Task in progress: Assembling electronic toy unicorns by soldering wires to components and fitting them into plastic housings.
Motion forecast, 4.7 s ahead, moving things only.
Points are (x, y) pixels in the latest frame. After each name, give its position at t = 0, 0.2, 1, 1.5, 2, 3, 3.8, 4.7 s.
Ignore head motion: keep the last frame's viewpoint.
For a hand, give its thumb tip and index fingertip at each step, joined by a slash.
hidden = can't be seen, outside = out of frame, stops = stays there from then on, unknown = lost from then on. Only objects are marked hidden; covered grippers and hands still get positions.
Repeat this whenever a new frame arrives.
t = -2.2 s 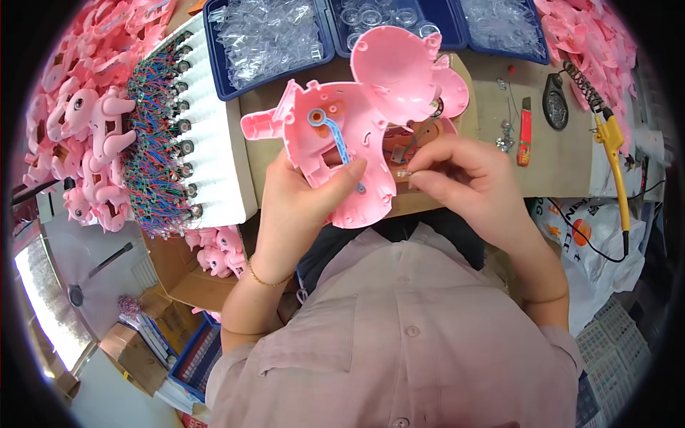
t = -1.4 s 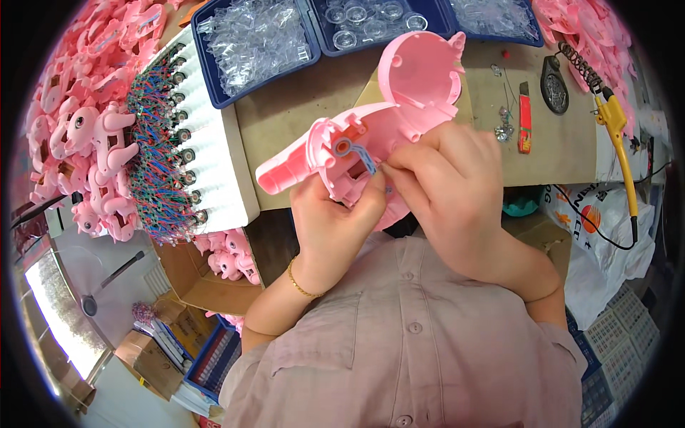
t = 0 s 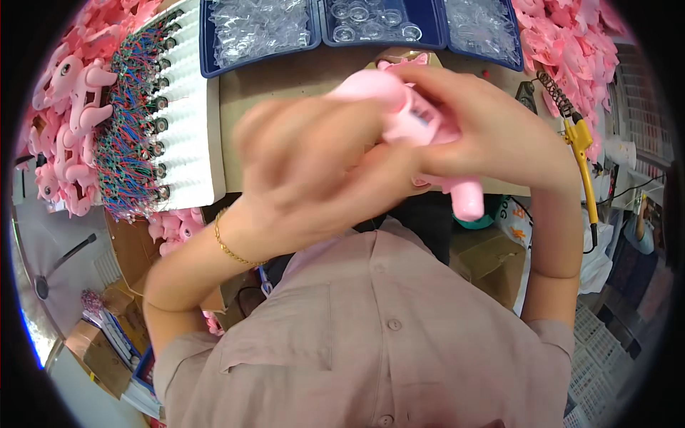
pink unicorn shell half with legs: (412, 120) (421, 112) (397, 121) (387, 131) (382, 135) (403, 123) (407, 125) (404, 116)
left hand: (366, 154)/(377, 132) (364, 165)/(367, 138) (370, 198)/(398, 159) (317, 181)/(322, 156) (327, 164)/(322, 130) (367, 168)/(403, 116) (376, 172)/(396, 129) (378, 160)/(413, 111)
right hand: (420, 154)/(388, 96) (428, 145)/(394, 100) (398, 141)/(382, 78) (418, 167)/(369, 109) (416, 167)/(367, 111) (445, 172)/(430, 171) (384, 48)/(394, 54) (399, 15)/(403, 42)

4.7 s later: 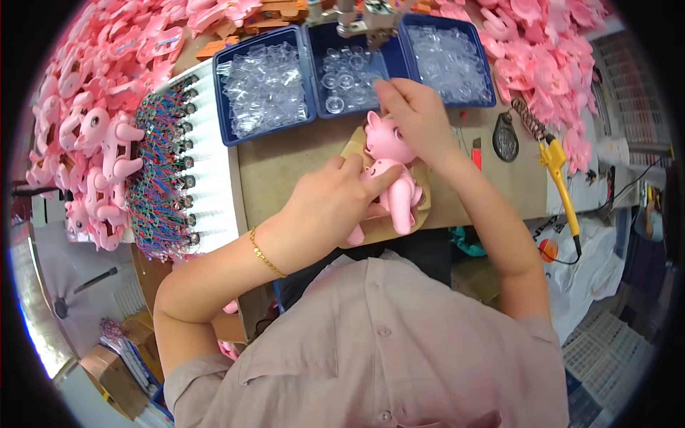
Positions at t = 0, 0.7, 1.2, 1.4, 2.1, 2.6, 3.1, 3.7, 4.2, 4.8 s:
pink unicorn shell half with legs: (387, 173) (410, 208) (405, 244) (396, 219) (395, 251) (355, 221) (366, 229) (368, 278) (374, 239) (323, 301)
pink unicorn shell half with wired gearbox: (414, 193) (391, 170) (383, 205) (377, 180) (400, 202) (394, 143) (400, 232) (401, 279) (404, 237) (377, 305)
left hand: (370, 211)/(395, 168) (394, 250)/(381, 218) (380, 241)/(378, 201) (384, 244)/(381, 213) (377, 280)/(320, 194) (380, 284)/(370, 190) (367, 261)/(378, 206) (378, 317)/(390, 266) (372, 246)/(388, 235) (320, 263)/(370, 279)
right hand: (376, 85)/(384, 106) (425, 208)/(408, 157) (505, 193)/(410, 201) (453, 160)/(400, 161) (527, 258)/(486, 126) (527, 192)/(388, 120) (419, 252)/(390, 202) (404, 318)/(371, 269) (405, 257)/(372, 243) (397, 392)/(339, 285)

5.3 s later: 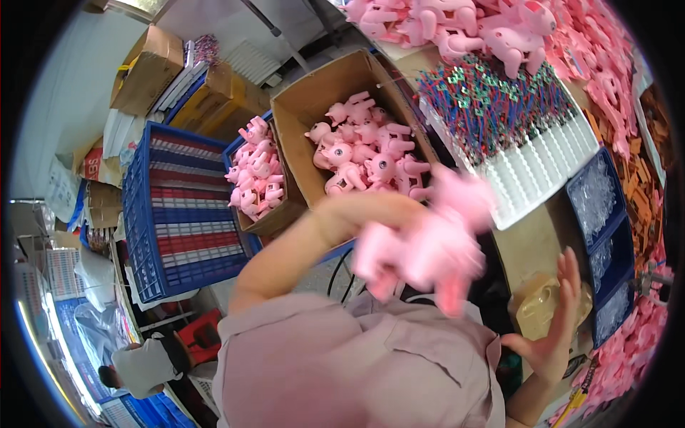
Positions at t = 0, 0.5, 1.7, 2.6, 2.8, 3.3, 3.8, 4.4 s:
pink unicorn shell half with legs: (428, 244) (339, 121) hidden hidden hidden hidden hidden hidden
pink unicorn shell half with wired gearbox: (444, 267) (345, 129) hidden hidden hidden hidden hidden hidden
open pink unicorn shell half: hidden hidden hidden (551, 325) (555, 322) (554, 310) (561, 310) (561, 310)
orange motor gearbox: hidden hidden hidden (652, 189) (637, 198) (566, 279) (553, 316) (562, 339)
left hand: (418, 243)/(427, 248) (341, 120)/(336, 117) (385, 157)/(391, 155) (639, 188)/(652, 176) (641, 205)/(638, 197) (567, 292)/(568, 272) (563, 315)/(554, 305) (550, 340)/(571, 324)
right hand: (497, 351)/(563, 275) (521, 311)/(528, 289) (649, 289)/(644, 294) (562, 340)/(563, 334) (548, 340)/(569, 332) (529, 332)/(564, 311) (551, 347)/(567, 337) (554, 356)/(582, 339)

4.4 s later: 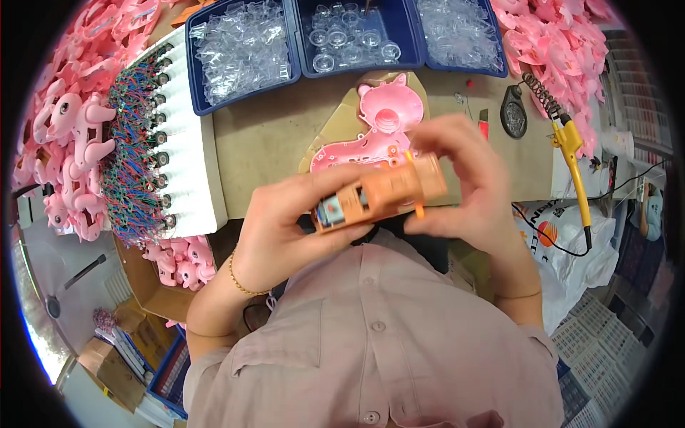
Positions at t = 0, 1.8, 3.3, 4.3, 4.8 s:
orange motor gearbox: (380, 193) (357, 163) stops
wire harness with circuit board and LEDs: hidden (140, 145) (315, 171) (312, 184) (321, 196)
left hand: (359, 226)/(361, 167) (134, 152)/(126, 149) (301, 189)/(306, 168) (291, 181)/(288, 157) (319, 213)/(313, 203)
right hand: (397, 223)/(406, 149) (451, 160)/(441, 147) (318, 180)/(319, 166) (326, 209)/(333, 196) (326, 132)/(316, 126)

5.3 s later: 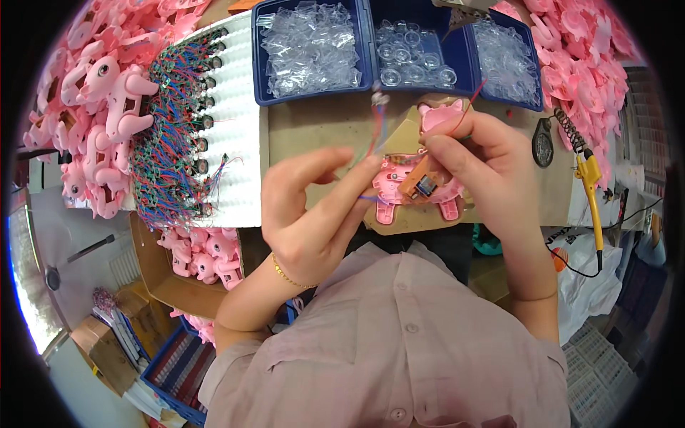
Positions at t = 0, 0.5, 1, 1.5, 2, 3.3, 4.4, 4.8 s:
wire harness with circuit board and LEDs: (372, 177) (342, 228) (375, 193) (303, 194) (394, 178) (387, 212) stops
yellow soldering gun: (588, 171) (588, 171) (588, 171) (588, 171) (590, 170) (497, 275) (477, 267) (470, 262)
left hand: (364, 193)/(371, 165) (328, 220)/(336, 219) (344, 171)/(343, 153) (282, 190)/(284, 186) (400, 180)/(400, 167) (407, 206)/(406, 201) stops
right hand: (432, 144)/(426, 140) (335, 173)/(338, 168) (408, 154)/(409, 179) (346, 166)/(359, 162) (590, 188)/(605, 174) (490, 319)/(517, 268) (482, 300)/(477, 259) (476, 309)/(486, 267)

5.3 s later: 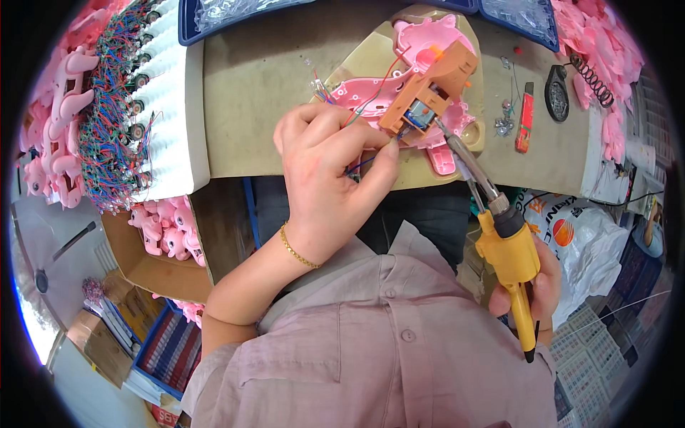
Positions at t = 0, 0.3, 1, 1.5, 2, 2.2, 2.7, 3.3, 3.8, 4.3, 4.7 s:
wire harness with circuit board and LEDs: (355, 163) (381, 149) (359, 159) (360, 158) (355, 159) (365, 165) (344, 106) (366, 162) (367, 168) (366, 168) (368, 160)
yellow soldering gun: (510, 249) (531, 241) (514, 229) (499, 233) (539, 225) (546, 214) (553, 219) (520, 238) (505, 238) (509, 240) (547, 212)
left hand: (386, 152)/(379, 151) (368, 146)/(368, 141) (387, 140)/(385, 137) (385, 140)/(383, 134) (337, 118)/(343, 79) (329, 102)/(308, 37) (382, 155)/(389, 141) (388, 147)/(389, 139) (397, 150)/(397, 139) (395, 150)/(395, 139) (346, 109)/(311, 53)
right hand: (521, 292)/(500, 232) (529, 301)/(546, 220) (520, 293)/(561, 225) (508, 277)/(522, 237) (516, 301)/(578, 245) (531, 300)/(576, 232) (528, 295)/(585, 233) (501, 310)/(557, 255) (494, 316)/(545, 261) (491, 323)/(540, 261) (531, 269)/(565, 220)

